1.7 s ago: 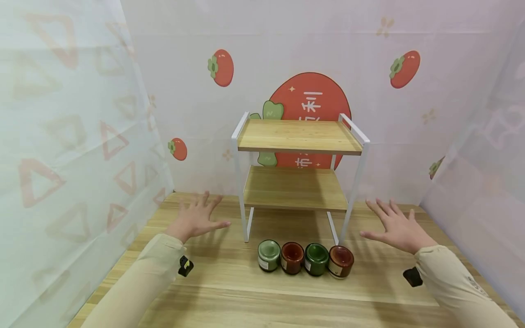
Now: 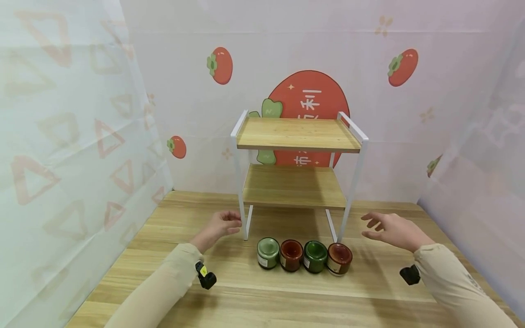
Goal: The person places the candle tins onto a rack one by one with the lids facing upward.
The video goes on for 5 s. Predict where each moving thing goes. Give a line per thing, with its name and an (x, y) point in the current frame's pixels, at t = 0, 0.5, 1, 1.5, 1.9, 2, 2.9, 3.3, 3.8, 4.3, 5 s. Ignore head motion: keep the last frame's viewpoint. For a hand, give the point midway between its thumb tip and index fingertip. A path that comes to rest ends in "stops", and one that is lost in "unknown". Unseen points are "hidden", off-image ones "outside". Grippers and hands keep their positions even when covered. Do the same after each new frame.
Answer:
right hand: (363, 229) (364, 229) (364, 229) (366, 221) (366, 220) (365, 222) (340, 250) (340, 253) (338, 254) (338, 258) (338, 261)

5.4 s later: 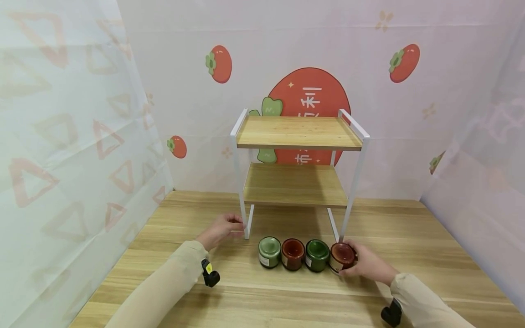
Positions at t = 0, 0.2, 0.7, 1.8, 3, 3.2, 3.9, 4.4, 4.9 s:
amber candle jar with silver lid: (342, 258) (345, 257) (355, 234) (348, 235) (340, 231) (340, 227) (335, 205) (320, 165) (302, 119)
right hand: (341, 262) (344, 258) (352, 236) (344, 234) (342, 226) (343, 221) (337, 196) (322, 154) (302, 106)

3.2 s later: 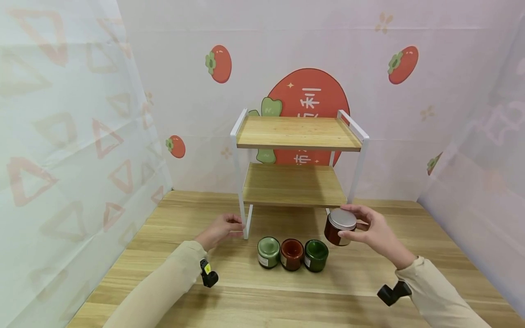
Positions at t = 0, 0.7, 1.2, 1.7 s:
amber candle jar with silver lid: (340, 227) (335, 206) (321, 165) (303, 120)
right hand: (342, 221) (337, 197) (322, 154) (303, 106)

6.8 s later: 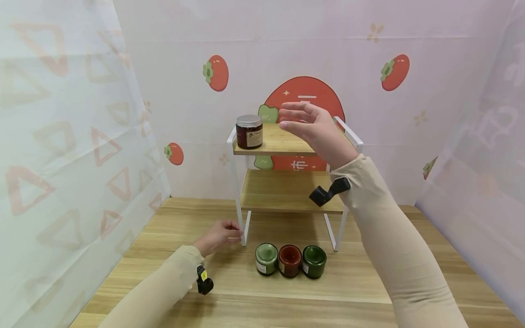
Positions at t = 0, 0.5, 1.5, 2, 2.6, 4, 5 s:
right hand: (281, 115) (295, 146) (313, 218) (312, 243) (315, 253) (314, 262) (314, 265)

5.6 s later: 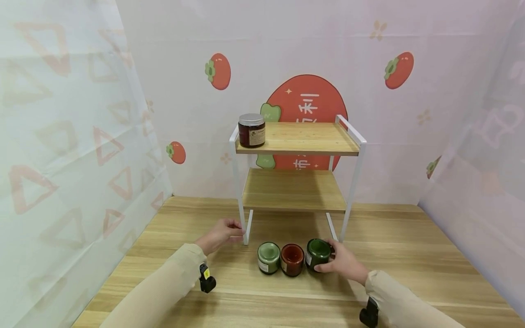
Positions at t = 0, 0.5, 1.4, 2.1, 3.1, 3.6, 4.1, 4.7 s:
dark green candle jar with black lid: (318, 255) (323, 233) (320, 234) (321, 219) (325, 162) (314, 130) (301, 104) (291, 109)
right hand: (319, 257) (324, 232) (321, 227) (323, 215) (328, 152) (317, 120) (304, 94) (294, 98)

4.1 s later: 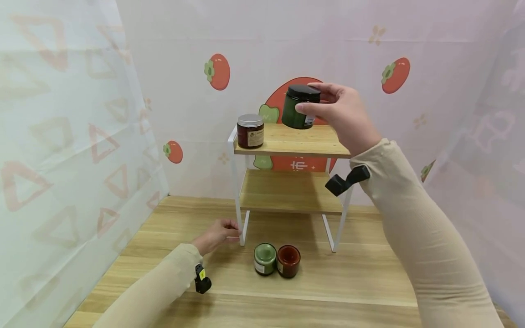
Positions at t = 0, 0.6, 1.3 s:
dark green candle jar with black lid: (300, 107) (290, 111) (281, 122)
right hand: (304, 96) (293, 100) (282, 112)

